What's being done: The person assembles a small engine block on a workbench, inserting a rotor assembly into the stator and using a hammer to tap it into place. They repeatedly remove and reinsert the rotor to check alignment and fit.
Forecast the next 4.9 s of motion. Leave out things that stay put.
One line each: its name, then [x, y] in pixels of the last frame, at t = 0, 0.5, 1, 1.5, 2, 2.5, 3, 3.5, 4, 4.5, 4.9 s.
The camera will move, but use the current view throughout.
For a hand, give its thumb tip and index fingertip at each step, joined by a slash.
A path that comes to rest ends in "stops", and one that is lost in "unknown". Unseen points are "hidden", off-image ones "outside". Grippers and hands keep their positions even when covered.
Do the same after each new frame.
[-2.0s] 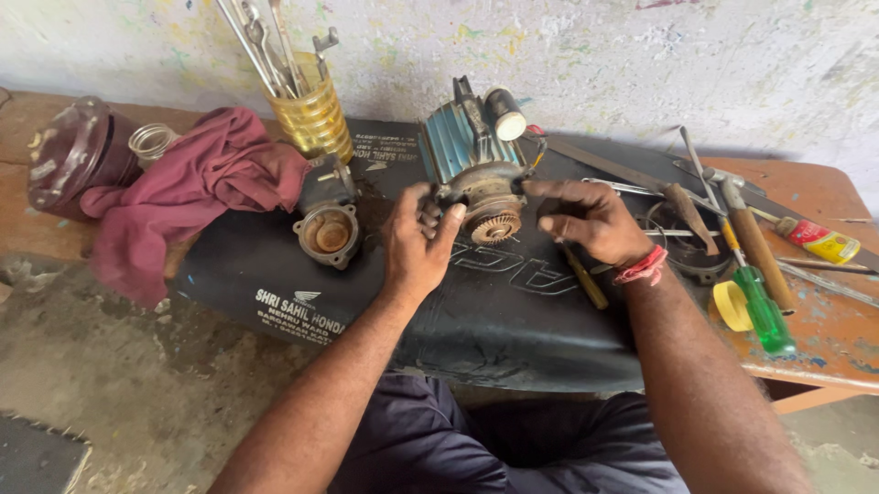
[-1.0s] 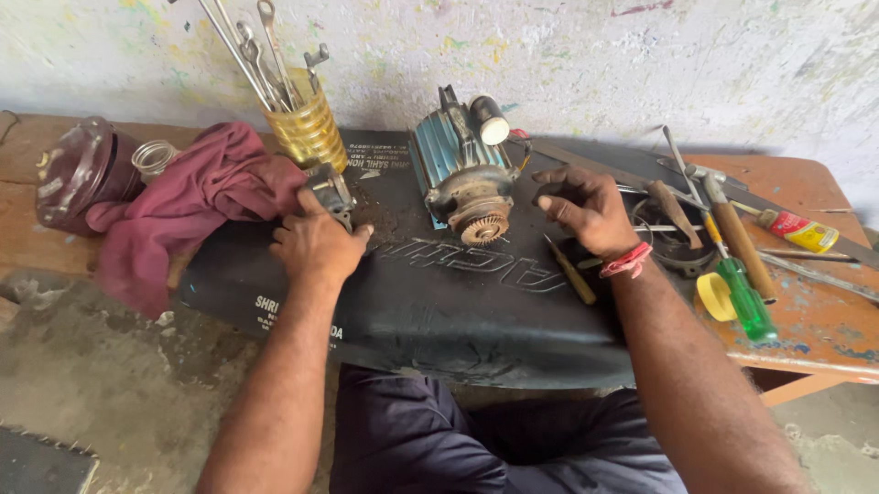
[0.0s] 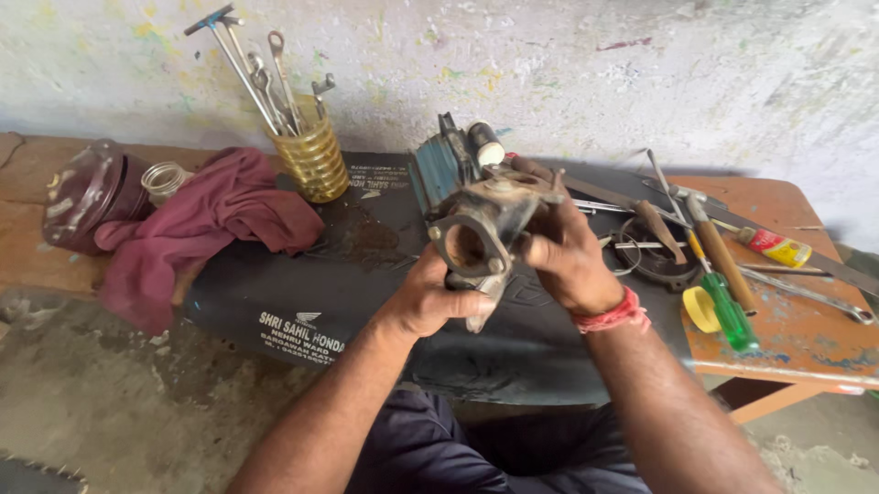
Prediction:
rusty metal pump housing: [489, 226] [478, 215] [478, 222] [478, 217] [470, 218] [472, 214] [487, 212] stops
left hand: [484, 304]/[499, 257] [473, 259]/[456, 217] [476, 275]/[446, 250] [467, 263]/[453, 251] [470, 261]/[450, 244] [470, 259]/[452, 248] [473, 257]/[458, 244] [474, 255]/[450, 225] [466, 256]/[452, 239] stops
right hand: [537, 244]/[519, 170] [480, 225]/[518, 162] [479, 225]/[511, 170] [480, 224]/[516, 174] [468, 230]/[495, 180] [489, 249]/[507, 215] stops

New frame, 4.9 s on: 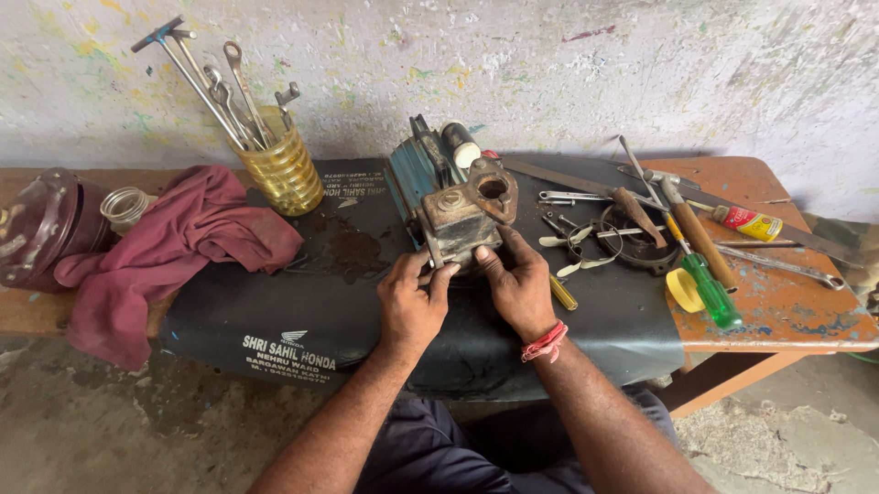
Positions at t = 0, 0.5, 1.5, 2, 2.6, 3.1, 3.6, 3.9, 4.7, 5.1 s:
rusty metal pump housing: [467, 214] [466, 212] [463, 228] [452, 289] [319, 220] [312, 240] [273, 259] stops
blue finned motor body (stator): [429, 165] [429, 165] [429, 165] [429, 165] [429, 165] [429, 165] [429, 165] [429, 165] [443, 182] [415, 180]
rotor assembly with end cover and impeller: hidden hidden hidden [464, 223] [464, 223] [464, 223] [464, 223] [464, 223] [445, 235] [417, 236]
wooden-handled hammer: [696, 233] [696, 233] [696, 233] [696, 233] [696, 233] [696, 233] [696, 233] [702, 222] [730, 213] [623, 236]
left hand: [453, 264]/[438, 248] [454, 265]/[439, 247] [454, 269]/[438, 260] [467, 314]/[433, 279] [297, 239]/[275, 227] [288, 272]/[274, 246] [292, 227]/[281, 203] [437, 148]/[376, 143] [422, 158]/[423, 137] [367, 162]/[381, 143]
right hand: [477, 249]/[494, 220] [476, 249]/[494, 221] [479, 258]/[486, 233] [469, 306]/[469, 284] [461, 301]/[464, 271] [454, 312]/[459, 288] [543, 252]/[545, 234] [676, 217]/[694, 212] [707, 204]/[718, 191] [607, 235]/[599, 223]

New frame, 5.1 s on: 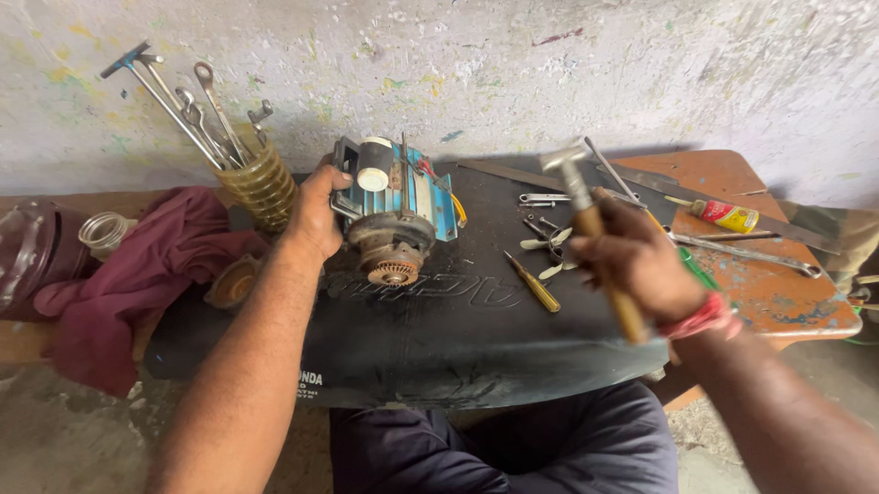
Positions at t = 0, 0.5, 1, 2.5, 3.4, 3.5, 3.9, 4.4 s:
blue finned motor body (stator): [394, 189] [420, 192] stops
rotor assembly with end cover and impeller: [391, 247] [416, 247] [420, 247] [417, 248] stops
wooden-handled hammer: [596, 240] [531, 217] [544, 229] [544, 234] [558, 213] [545, 249] [561, 210] [540, 235]
left hand: [344, 173]/[358, 154] [406, 166]/[407, 144] [428, 160]/[425, 149] [426, 158]/[419, 147] [426, 159]/[424, 151] stops
right hand: [579, 241]/[573, 228] [506, 226]/[499, 184] [526, 237]/[514, 193] [523, 241]/[511, 205] [529, 231]/[523, 182] [524, 255]/[510, 205] [546, 228]/[530, 179] [519, 239]/[509, 197]

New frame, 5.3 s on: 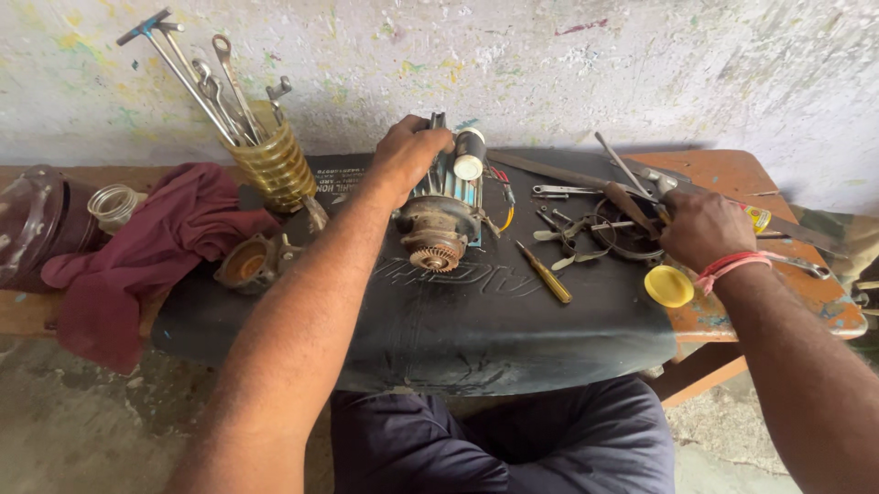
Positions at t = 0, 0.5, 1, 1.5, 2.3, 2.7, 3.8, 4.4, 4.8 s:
blue finned motor body (stator): [444, 178] [445, 173] [449, 172] [464, 170] [460, 172] [447, 157] [450, 170] [451, 170] [457, 171]
rotor assembly with end cover and impeller: [437, 233] [439, 231] [442, 227] [463, 220] [467, 215] [470, 193] [496, 221] [506, 223] [510, 231]
left hand: [447, 142]/[440, 137] [442, 135]/[409, 121] [450, 139]/[433, 118] [454, 115]/[433, 110] [478, 138]/[470, 143] [471, 121]/[462, 129] stops
right hand: [671, 229]/[666, 211] [506, 270]/[532, 223] [404, 280]/[465, 214] [438, 245]/[485, 200] [440, 237]/[493, 191] [449, 217]/[491, 167] [467, 250]/[537, 205] [473, 246]/[551, 202] [471, 253]/[551, 216]

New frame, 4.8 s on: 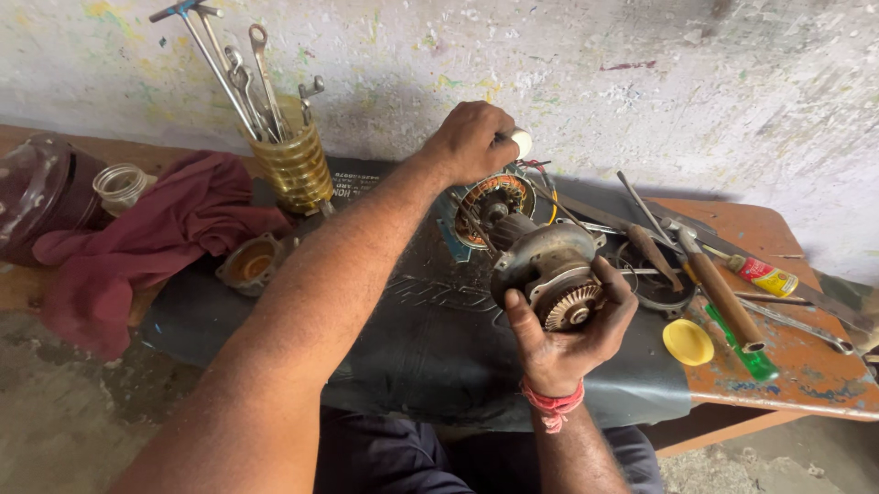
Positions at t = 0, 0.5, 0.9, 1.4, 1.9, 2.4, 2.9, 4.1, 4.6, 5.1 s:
rotor assembly with end cover and impeller: [552, 273] [550, 280] [549, 284] [550, 286] [536, 274] [527, 258] [526, 236] [546, 267] [549, 280] [535, 265]
right hand: [509, 292]/[598, 263] [507, 302]/[599, 274] [504, 305]/[596, 279] [507, 305]/[596, 281] [496, 292]/[580, 265] [488, 268]/[567, 246] [485, 246]/[562, 215] [512, 290]/[588, 255] [510, 310]/[589, 270] [498, 292]/[575, 256]

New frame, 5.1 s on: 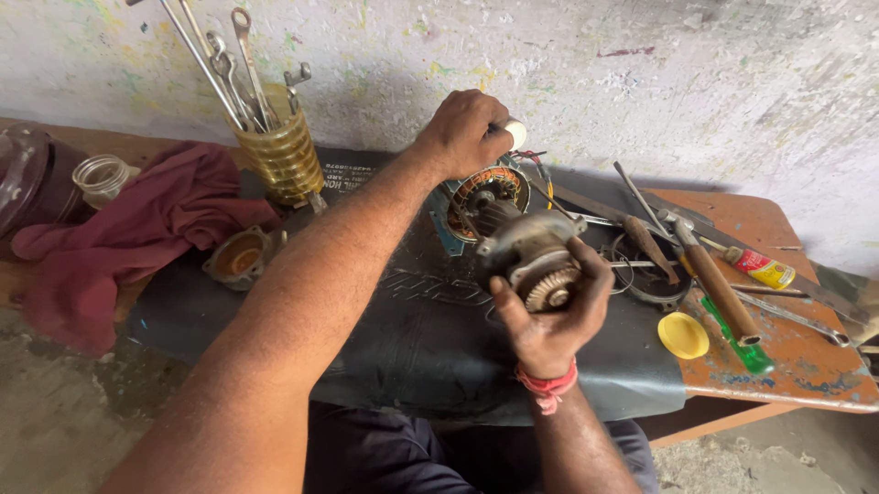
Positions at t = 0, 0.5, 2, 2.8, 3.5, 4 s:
blue finned motor body (stator): [481, 189] [483, 185] [489, 207] [488, 199] [489, 191] [486, 187]
rotor assembly with end cover and impeller: [534, 257] [519, 227] [522, 262] [520, 270] [521, 264] [514, 262]
left hand: [504, 139]/[502, 140] [510, 138]/[503, 141] [527, 167]/[516, 163] [515, 145]/[483, 152] [508, 132]/[499, 144] [503, 128]/[498, 145]
right hand: [497, 283]/[574, 247] [481, 246]/[552, 209] [487, 285]/[551, 245] [485, 296]/[553, 260] [480, 293]/[551, 256] [472, 290]/[542, 249]

